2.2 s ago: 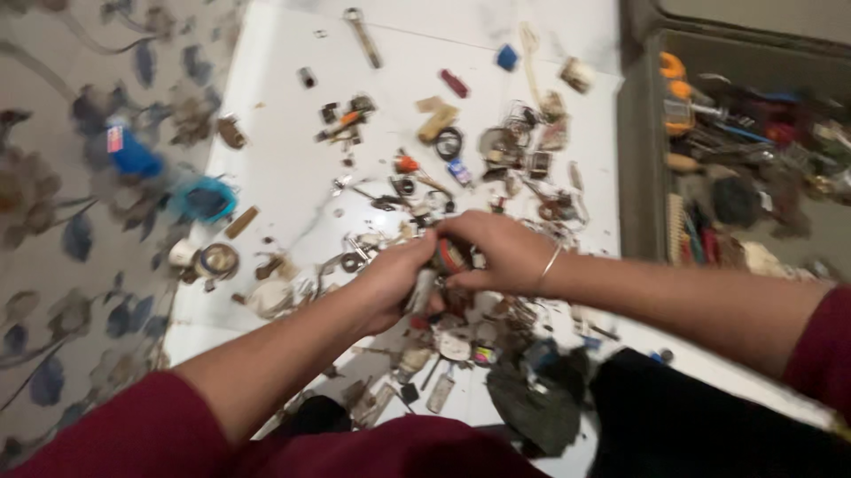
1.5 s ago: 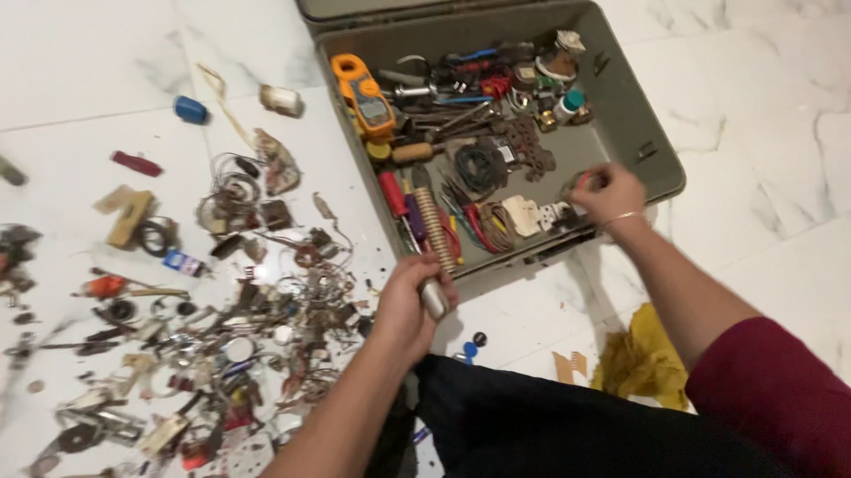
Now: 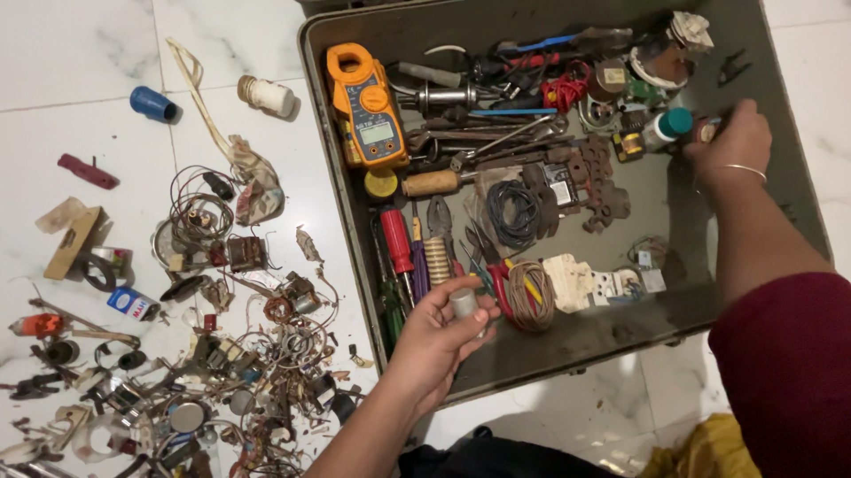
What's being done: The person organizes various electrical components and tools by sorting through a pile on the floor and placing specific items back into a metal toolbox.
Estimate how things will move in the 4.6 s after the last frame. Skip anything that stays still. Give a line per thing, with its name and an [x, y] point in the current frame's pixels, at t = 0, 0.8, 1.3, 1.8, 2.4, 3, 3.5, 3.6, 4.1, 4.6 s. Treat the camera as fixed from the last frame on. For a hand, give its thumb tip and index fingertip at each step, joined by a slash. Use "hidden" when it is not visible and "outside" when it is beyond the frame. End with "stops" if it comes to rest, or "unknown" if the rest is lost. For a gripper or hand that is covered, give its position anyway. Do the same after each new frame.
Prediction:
small round red tin: [709, 130] [696, 113] [696, 113] [696, 113] [696, 113] [696, 113] [696, 113] [696, 113] hidden hidden
silver cylindrical capacitor: [464, 305] [463, 301] [463, 303] [592, 173] [633, 162] [680, 220] [667, 252] [654, 257] hidden hidden
left hand: [482, 314]/[480, 286] [481, 308]/[475, 280] [484, 316]/[454, 272] [495, 322]/[470, 275] [481, 296]/[475, 288] [482, 296]/[476, 289] [475, 295]/[470, 284] [470, 318]/[470, 293] outside outside
right hand: [693, 151]/[729, 124] [704, 148]/[725, 138] [479, 317]/[465, 289] [597, 173]/[594, 166] [633, 178]/[647, 167] [677, 244]/[672, 213] [682, 270]/[674, 240] [686, 250]/[680, 222] [354, 261]/[343, 249] [308, 309]/[298, 296]

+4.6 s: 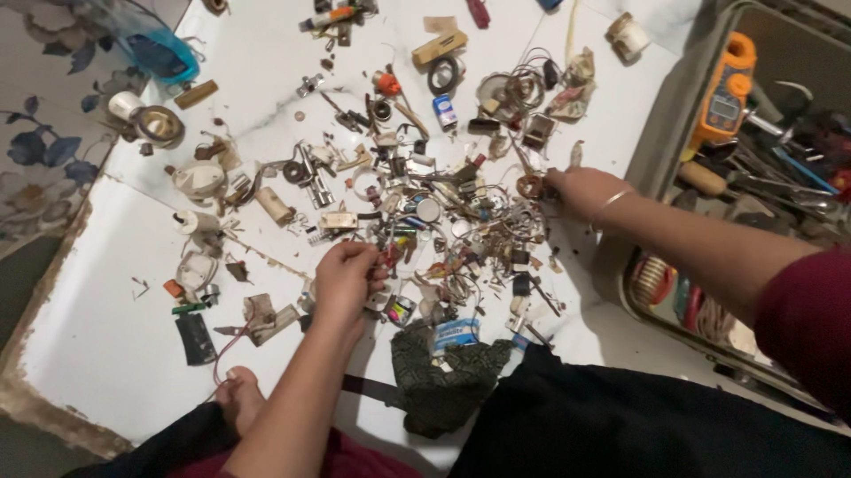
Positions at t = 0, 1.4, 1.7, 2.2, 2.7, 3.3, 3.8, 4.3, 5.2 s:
small brown transformer: [537, 130] [537, 130] [537, 130] [537, 130] [537, 130] [537, 130] [537, 130] [547, 127] [850, 216]
small grey round part: hidden hidden hidden hidden [394, 174] [455, 226] [426, 201] hidden hidden
left hand: [372, 247]/[374, 250] [429, 225]/[414, 208] [420, 216]/[424, 203] [416, 210]/[405, 200] [388, 189]/[394, 190] [463, 221]/[468, 246] [435, 212]/[431, 215] [396, 186]/[377, 165] [791, 244]/[796, 198]
right hand: [561, 201]/[551, 188] [507, 218]/[507, 221] [503, 233]/[508, 237] [506, 237]/[510, 244] [497, 236]/[502, 241] [488, 256]/[488, 259] [506, 209]/[503, 196] [543, 151]/[550, 114] outside

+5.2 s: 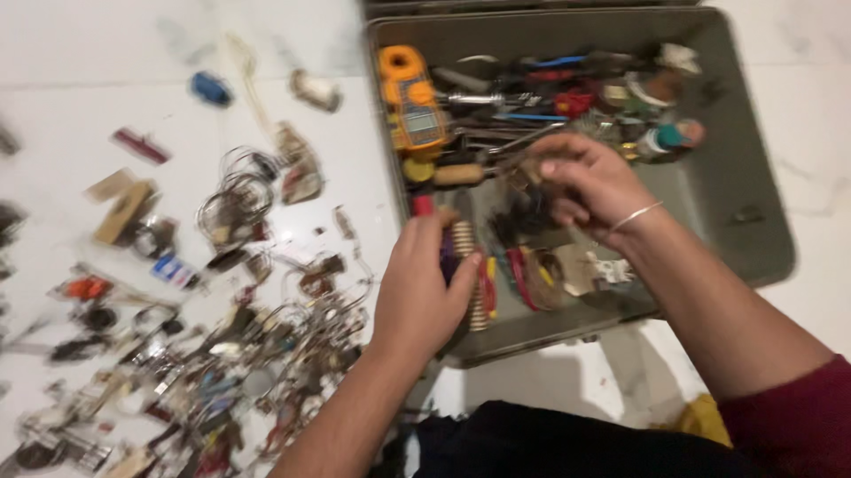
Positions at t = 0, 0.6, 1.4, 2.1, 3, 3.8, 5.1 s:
small brown transformer: [527, 175] [628, 130] [627, 125] [605, 122] [600, 114] [582, 102] [583, 120]
left hand: [476, 257]/[454, 216] [497, 239]/[494, 231] [501, 230]/[494, 231] [498, 228]/[493, 228] [497, 228]/[492, 230] [496, 230]/[494, 229] [494, 234]/[488, 235]
right hand: [547, 171]/[536, 155] [616, 150]/[632, 133] [622, 149]/[641, 134] [595, 150]/[624, 134] [605, 140]/[631, 139] [582, 129]/[596, 135] [657, 244]/[661, 235]

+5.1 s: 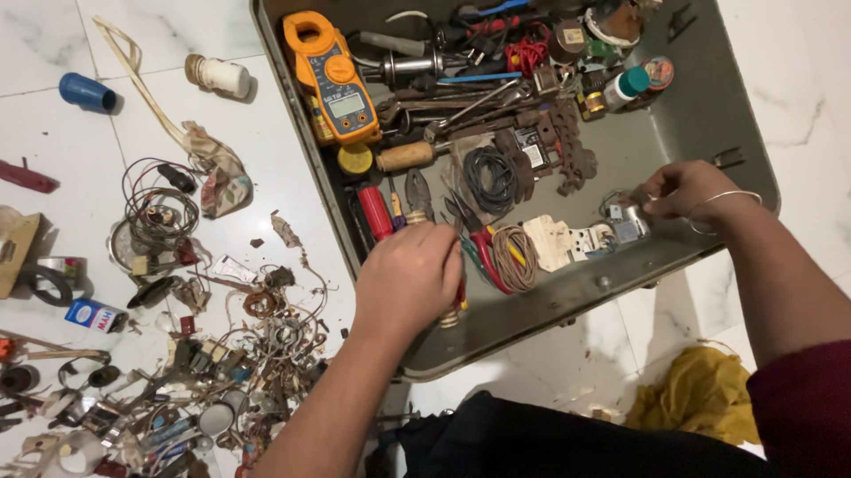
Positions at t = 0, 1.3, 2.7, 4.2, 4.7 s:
left hand: [454, 245]/[447, 246] [233, 356]/[309, 343] outside outside outside
right hand: [648, 211]/[653, 199] [302, 397]/[269, 367] outside outside outside

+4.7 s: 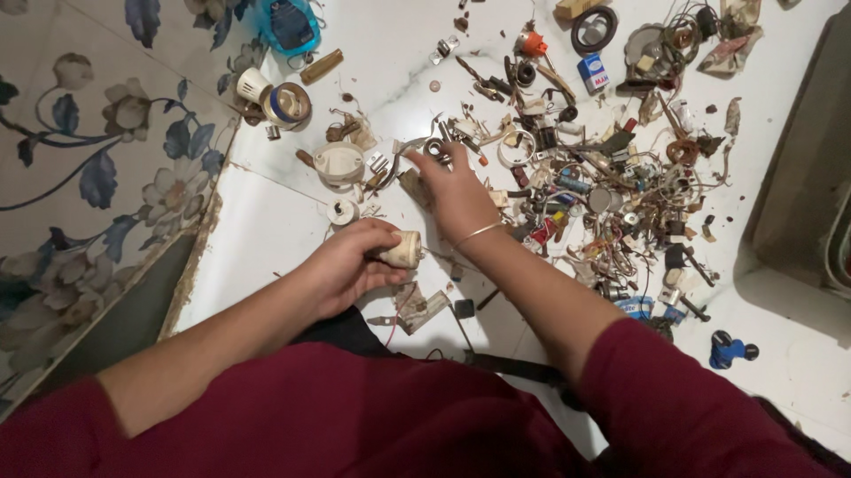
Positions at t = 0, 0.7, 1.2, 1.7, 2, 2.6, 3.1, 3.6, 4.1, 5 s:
cream bulb socket adapter: [400, 248] [392, 243] [400, 240] [551, 256] [779, 273] outside outside stops
beige cylindrical capacitor: [412, 185] [420, 177] [711, 194] outside outside outside outside outside stops
left hand: [392, 236]/[400, 236] [385, 224]/[395, 230] [393, 211]/[403, 225] [601, 219]/[573, 245] outside/[817, 264] outside outside outside outside outside
right hand: [420, 186]/[418, 161] [413, 192]/[437, 181] [700, 219]/[725, 207] outside outside outside outside outside outside outside

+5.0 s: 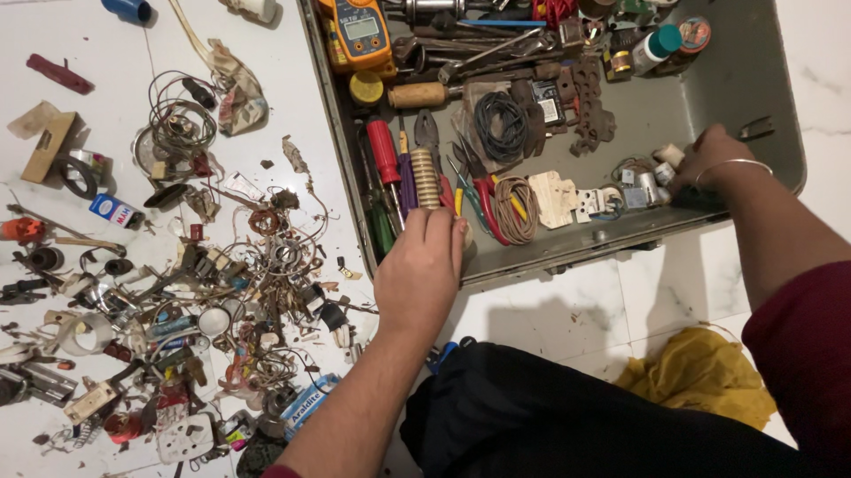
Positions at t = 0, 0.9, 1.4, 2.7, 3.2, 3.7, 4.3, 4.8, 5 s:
cream bulb socket adapter: [465, 234] [462, 232] [464, 232] hidden hidden hidden [461, 234] [484, 220] [519, 205]
beige cylindrical capacitor: [672, 155] [670, 160] hidden hidden hidden hidden [671, 185] stops
left hand: [463, 225]/[448, 223] [461, 222]/[446, 220] [463, 223]/[448, 223] [461, 222]/[447, 221] [461, 222]/[446, 224] [458, 224]/[443, 227] [458, 222]/[444, 221] [442, 216]/[418, 181] [442, 218]/[426, 189]
right hand: [667, 192]/[704, 148] [680, 174]/[662, 161] [676, 165]/[684, 152] [666, 199]/[653, 176] [642, 207]/[637, 191] [664, 180]/[663, 159] [673, 139]/[674, 120] [487, 242]/[467, 204] [521, 210]/[498, 177]

